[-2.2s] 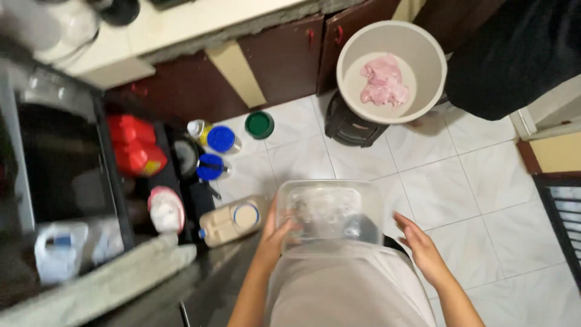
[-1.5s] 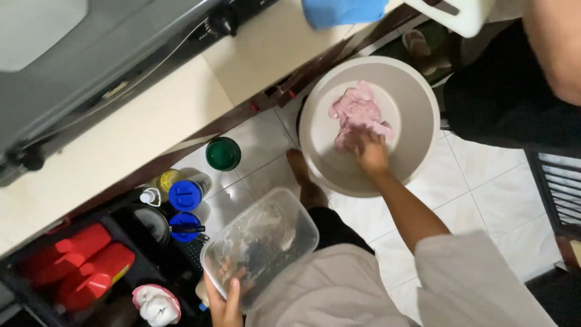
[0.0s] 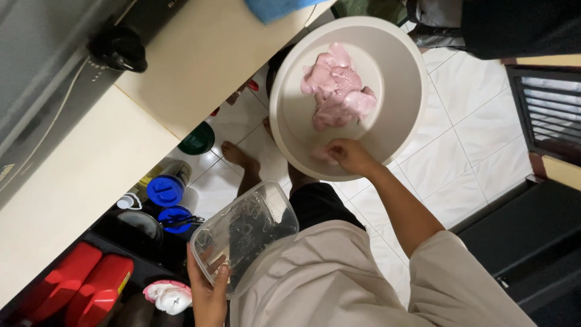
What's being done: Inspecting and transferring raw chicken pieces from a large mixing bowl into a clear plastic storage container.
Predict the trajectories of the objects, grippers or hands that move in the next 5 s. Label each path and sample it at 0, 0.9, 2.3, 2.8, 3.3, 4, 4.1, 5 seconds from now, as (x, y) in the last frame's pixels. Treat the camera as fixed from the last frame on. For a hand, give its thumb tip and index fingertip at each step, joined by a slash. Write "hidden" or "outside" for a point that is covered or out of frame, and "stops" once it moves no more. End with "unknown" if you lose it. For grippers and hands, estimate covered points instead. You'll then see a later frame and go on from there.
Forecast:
clear plastic container: (244, 238) (249, 234) (251, 224) (256, 219) (252, 227) (250, 229) stops
oblong raw chicken piece: hidden (354, 127) (260, 199) (264, 197) (259, 206) (255, 207) stops
small raw chicken piece: (324, 153) (314, 139) stops
rounded raw chicken piece: hidden (363, 101) (360, 108) (378, 124) (371, 126) (364, 144) (361, 145) (335, 131)
left hand: (223, 264)/(189, 244) (229, 262)/(194, 241) (224, 260)/(199, 237) (230, 252)/(208, 230) (227, 261)/(206, 237) (225, 262)/(202, 240) stops
right hand: (330, 152)/(326, 152) (358, 131)/(360, 128) (357, 116)/(356, 105) (386, 129)/(372, 118) (369, 135)/(371, 134) (367, 147)/(368, 143) (364, 145)/(362, 145) (340, 137)/(337, 133)

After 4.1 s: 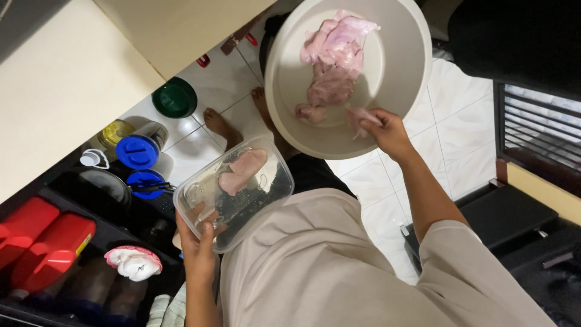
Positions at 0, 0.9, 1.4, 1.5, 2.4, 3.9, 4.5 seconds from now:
rounded raw chicken piece: (361, 121) (335, 104) (316, 105) (316, 105) (316, 105) hidden hidden
right hand: (363, 122)/(361, 122) (337, 112)/(335, 108) (337, 90)/(345, 89) (335, 85)/(339, 88) (323, 83)/(328, 88) (365, 99)/(372, 105) (336, 100)/(338, 109)

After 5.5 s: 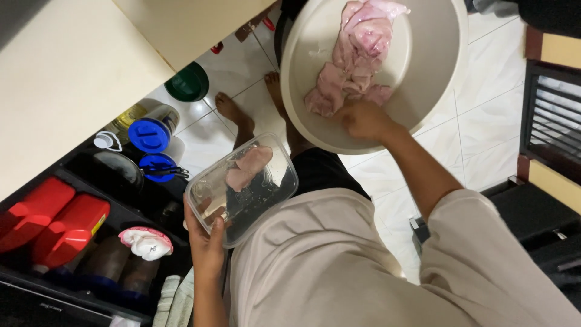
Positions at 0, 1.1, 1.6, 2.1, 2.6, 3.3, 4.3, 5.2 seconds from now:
clear plastic container: (241, 190) (248, 186) (262, 171) (234, 182) (240, 181) (238, 187) (233, 189) (236, 178)
oblong raw chicken piece: (249, 168) (255, 163) (268, 149) (239, 158) (245, 158) (241, 165) (235, 166) (241, 154)
flat raw chicken fillet: (347, 116) (373, 113) (288, 152) (241, 176) (247, 175) (242, 181) (236, 182) (240, 171)
thin raw chicken strip: hidden hidden (364, 84) (361, 73) (361, 81) (346, 136) (336, 114) (336, 114)
pale raw chicken fillet: hidden hidden hidden hidden hidden (365, 47) (373, 65) (394, 160)
left hand: (218, 219)/(186, 194) (222, 215)/(186, 189) (235, 201)/(199, 177) (206, 218)/(181, 194) (213, 213)/(184, 190) (213, 218)/(181, 195) (209, 219)/(176, 198) (209, 211)/(167, 184)
right hand: (349, 120)/(332, 119) (371, 122)/(374, 93) (295, 189)/(278, 174) (361, 71)/(369, 71) (361, 92)/(364, 93) (371, 137)/(371, 137) (393, 59)/(380, 57) (392, 152)/(400, 142)

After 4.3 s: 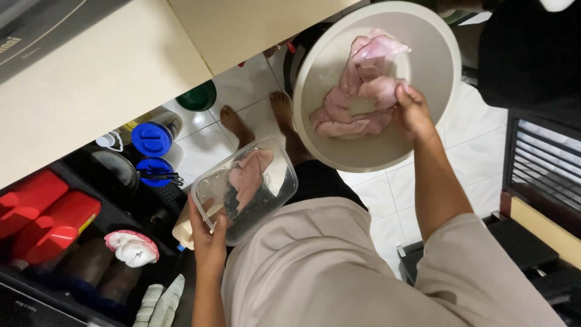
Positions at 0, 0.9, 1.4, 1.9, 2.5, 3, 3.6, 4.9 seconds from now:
clear plastic container: (245, 190) (254, 178) (252, 179) (258, 175) (241, 188) (231, 204) (236, 195) (232, 199)
oblong raw chicken piece: (250, 169) (261, 155) (258, 157) (266, 153) (247, 167) (237, 180) (242, 172) (233, 178)
flat raw chicken fillet: (249, 183) (259, 171) (255, 173) (263, 170) (247, 182) (238, 194) (242, 188) (236, 192)
pale raw chicken fillet: (381, 90) (405, 167) (408, 149) (413, 163) hidden hidden hidden hidden
left hand: (221, 216)/(189, 195) (227, 206)/(188, 178) (223, 206)/(184, 178) (228, 202)/(189, 173) (213, 219)/(175, 196) (205, 236)/(178, 215) (211, 228)/(177, 205) (211, 231)/(179, 213)
right hand: (399, 87)/(387, 85) (402, 162)/(409, 154) (402, 149)/(407, 138) (417, 171)/(420, 137) (359, 144)/(359, 133) (362, 82)/(378, 66) (385, 126)/(385, 115) (342, 73)/(340, 66)

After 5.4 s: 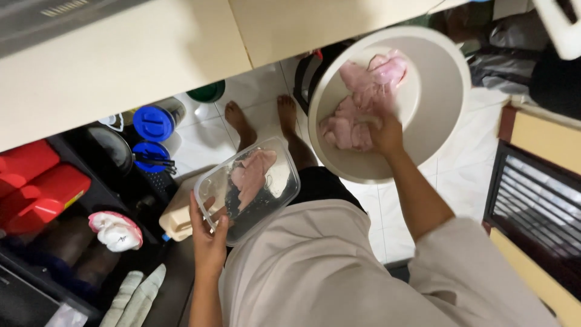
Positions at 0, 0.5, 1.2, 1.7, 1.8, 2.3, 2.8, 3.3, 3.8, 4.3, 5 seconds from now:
clear plastic container: (247, 192) (243, 196) (244, 195) (250, 190) (251, 189) (251, 186) (238, 194) (247, 181) (249, 187) (247, 187) (258, 185)
oblong raw chicken piece: (251, 169) (247, 175) (249, 173) (256, 169) (258, 168) (258, 165) (244, 172) (253, 160) (255, 164) (253, 166) (266, 162)
flat raw chicken fillet: (251, 183) (247, 188) (248, 187) (255, 183) (256, 182) (256, 179) (242, 185) (252, 175) (254, 178) (252, 180) (264, 176)
broad raw chicken fillet: hidden hidden hidden hidden hidden hidden (370, 85) (376, 110) (352, 132) stops
left hand: (223, 217)/(191, 193) (220, 222)/(189, 200) (220, 221)/(187, 198) (226, 217)/(192, 192) (227, 216)/(192, 190) (226, 213)/(188, 187) (213, 221)/(179, 199) (223, 210)/(187, 185) (225, 212)/(191, 188) (225, 215)/(190, 192) (235, 207)/(203, 183)
right hand: (371, 120)/(376, 105) (363, 76)/(352, 73) (381, 106)/(395, 95) (384, 116)/(392, 113) (395, 127)/(398, 115) (399, 143)/(401, 137) (358, 88)/(368, 81) (376, 114)/(378, 112) (384, 96)/(381, 90) (394, 86)/(397, 87) (374, 77)/(392, 61)

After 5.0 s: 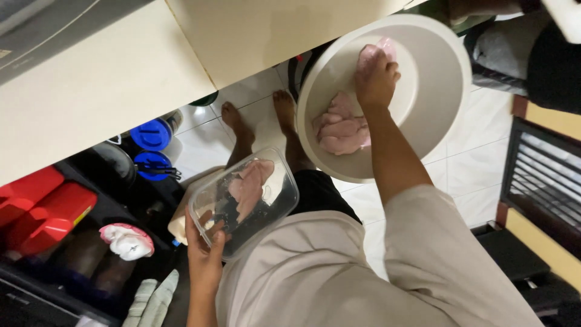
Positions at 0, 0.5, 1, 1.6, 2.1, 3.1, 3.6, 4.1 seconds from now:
clear plastic container: (243, 204) (240, 200) (238, 203) (240, 194) (240, 190) (242, 194) (237, 202) (242, 198)
oblong raw chicken piece: (250, 180) (246, 176) (244, 181) (246, 169) (246, 168) (248, 171) (243, 180) (249, 175)
flat raw chicken fillet: (249, 194) (245, 191) (243, 195) (245, 184) (245, 182) (247, 185) (242, 194) (248, 190)
plump raw chicken piece: (370, 62) (351, 84) (343, 79) (343, 79) (343, 79) (343, 79) (332, 86) (356, 54)
left hand: (219, 231)/(187, 207) (216, 232)/(183, 206) (216, 232)/(182, 209) (217, 225)/(180, 197) (218, 223)/(181, 198) (220, 225)/(185, 198) (216, 236)/(180, 212) (221, 230)/(186, 205)
right hand: (364, 72)/(382, 54) (350, 93)/(357, 95) (377, 72)/(394, 69) (401, 85)/(413, 86) (382, 88)/(395, 77) (406, 86)/(416, 72) (330, 93)/(332, 80) (367, 85)/(363, 81)

